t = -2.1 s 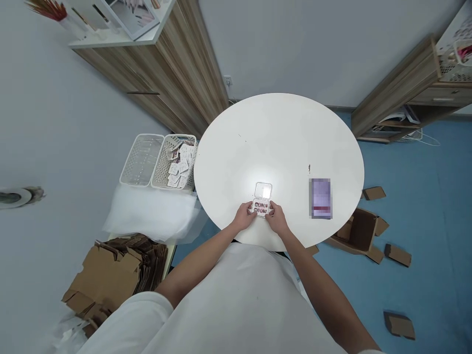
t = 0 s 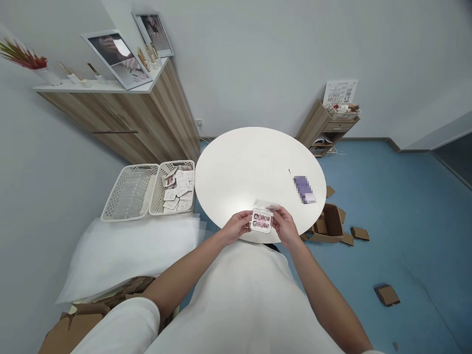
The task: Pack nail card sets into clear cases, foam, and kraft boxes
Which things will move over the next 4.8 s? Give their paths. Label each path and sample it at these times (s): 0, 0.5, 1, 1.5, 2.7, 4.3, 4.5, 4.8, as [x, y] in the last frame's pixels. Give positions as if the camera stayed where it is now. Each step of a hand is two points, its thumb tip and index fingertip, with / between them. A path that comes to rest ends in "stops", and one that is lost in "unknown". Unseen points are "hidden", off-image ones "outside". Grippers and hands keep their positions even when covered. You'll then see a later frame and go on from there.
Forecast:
clear plastic case with nail card: [261, 220] [262, 219] [264, 221] [268, 220] [261, 210] [206, 189] stops
left hand: [253, 216]/[256, 216] [254, 216]/[257, 215] [255, 217]/[259, 217] [264, 229]/[261, 236] [260, 220]/[254, 211] [212, 197]/[201, 193] [213, 197]/[201, 193] [213, 199]/[198, 198]
right hand: [274, 212]/[271, 207] [275, 223]/[272, 215] [276, 227]/[274, 220] [278, 227]/[278, 219] [269, 211]/[268, 206] unknown

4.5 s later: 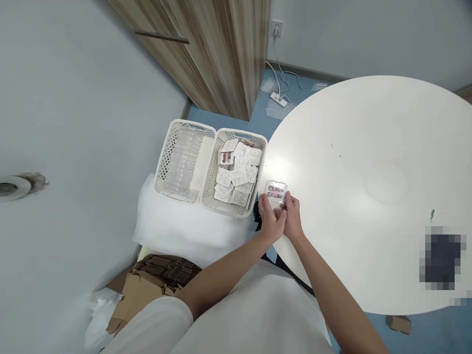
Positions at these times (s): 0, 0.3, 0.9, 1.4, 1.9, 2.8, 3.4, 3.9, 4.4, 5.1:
white foam wrapping sheet: [192, 228] [192, 228] [192, 228] [192, 228] [192, 228] [180, 220] [180, 219] [181, 221] [185, 223] [190, 250]
left hand: [283, 211]/[265, 194] [282, 216]/[260, 202] [284, 286]/[269, 265] [253, 323]/[245, 291] [210, 294]/[207, 274] [200, 228]/[204, 225] [201, 225]/[206, 225] [196, 230]/[202, 230] [198, 242]/[196, 235] [208, 279]/[199, 261]
right hand: [287, 201]/[285, 196] [280, 222]/[294, 198] [335, 286]/[330, 259] [280, 307]/[275, 280] [238, 293]/[237, 273] [209, 243]/[201, 227] [212, 243]/[201, 228] [203, 237]/[198, 226] [213, 227]/[203, 223] [226, 280]/[209, 268]

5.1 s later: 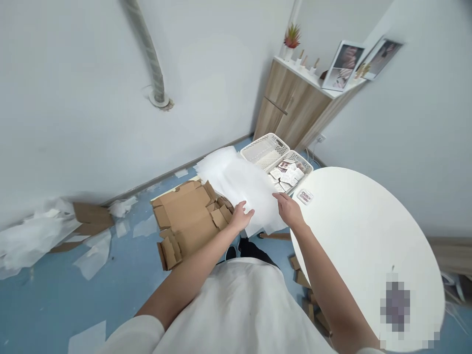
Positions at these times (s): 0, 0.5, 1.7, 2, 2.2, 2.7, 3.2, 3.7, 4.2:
clear plastic case with nail card: [305, 197] [305, 197] [305, 197] [305, 197] [305, 197] [305, 197] [305, 197] [314, 209] [344, 264]
white foam wrapping sheet: [247, 191] [291, 213] [339, 250] [340, 249] [338, 248] [342, 251] stops
left hand: [253, 211]/[246, 202] [288, 223]/[273, 208] [326, 267]/[332, 254] [327, 265]/[333, 252] unknown
right hand: [282, 203]/[272, 195] [333, 245]/[326, 228] [342, 288]/[348, 273] [339, 281]/[346, 269] [339, 282]/[344, 269] [341, 278]/[348, 266] [310, 218]/[314, 211] [312, 222]/[317, 217] [341, 282]/[343, 273]

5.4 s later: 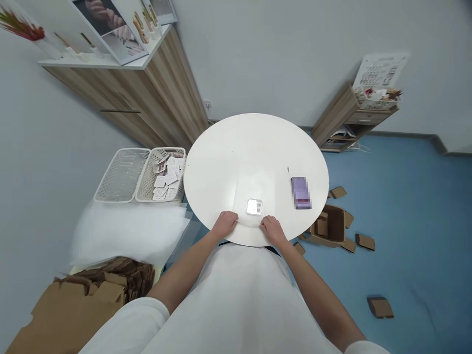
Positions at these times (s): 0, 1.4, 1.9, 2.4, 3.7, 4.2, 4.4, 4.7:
white foam wrapping sheet: [254, 192] [258, 188] [254, 192] [246, 201] [247, 198] [245, 210] [245, 207] [245, 203]
left hand: [235, 222]/[239, 222] [243, 213]/[252, 208] [246, 223]/[250, 213] [241, 226]/[242, 222] [240, 222]/[244, 208] [237, 231]/[242, 223] [238, 223]/[241, 219] [230, 207]/[228, 211]
right hand: [262, 226]/[262, 227] [265, 216]/[258, 215] [253, 224]/[255, 218] [248, 225]/[251, 222] [248, 221]/[250, 210] [248, 231]/[247, 223] [248, 224]/[248, 221] [254, 209]/[254, 208]

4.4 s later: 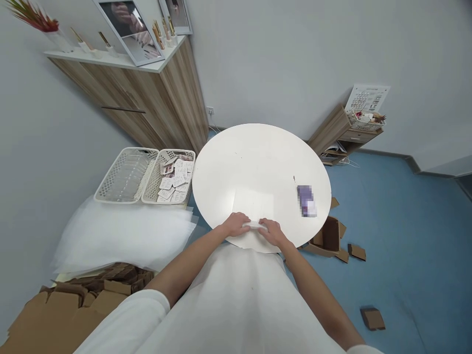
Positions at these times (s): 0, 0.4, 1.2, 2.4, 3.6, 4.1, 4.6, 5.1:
white foam wrapping sheet: [253, 212] [252, 208] [253, 210] [249, 213] [252, 214] [252, 214] [252, 217] [252, 222]
left hand: [249, 229]/[251, 224] [240, 212]/[237, 217] [250, 228]/[253, 216] [242, 232]/[234, 217] [250, 231]/[250, 229] [248, 232]/[251, 221] [248, 235]/[253, 219] [247, 232]/[252, 226]
right hand: [259, 229]/[258, 227] [264, 215]/[263, 214] [265, 219]/[267, 215] [257, 230]/[259, 218] [254, 229]/[252, 220] [255, 227]/[254, 219] [253, 236]/[249, 218] [256, 234]/[251, 230]

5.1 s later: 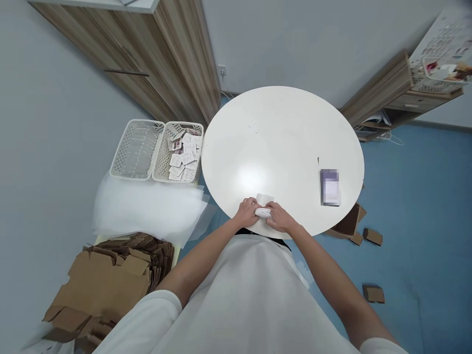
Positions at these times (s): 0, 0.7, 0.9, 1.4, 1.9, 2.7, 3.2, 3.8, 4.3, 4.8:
white foam wrapping sheet: [263, 208] [264, 200] [264, 200] [265, 200] [232, 177] [213, 161] stops
left hand: [258, 217]/[264, 212] [258, 204]/[256, 195] [258, 204]/[255, 196] [254, 205]/[254, 202] [224, 184]/[224, 180] [214, 182]/[205, 167] [218, 212]/[215, 201] [197, 241]/[194, 232] [161, 261]/[158, 251] [134, 290]/[122, 284]
right hand: [267, 221]/[262, 216] [275, 200]/[275, 191] [274, 212]/[273, 201] [269, 213]/[269, 202] [234, 189]/[236, 179] [219, 179]/[225, 169] [238, 206]/[238, 200] [218, 224]/[218, 219] [168, 254]/[173, 245] [140, 282]/[124, 271]

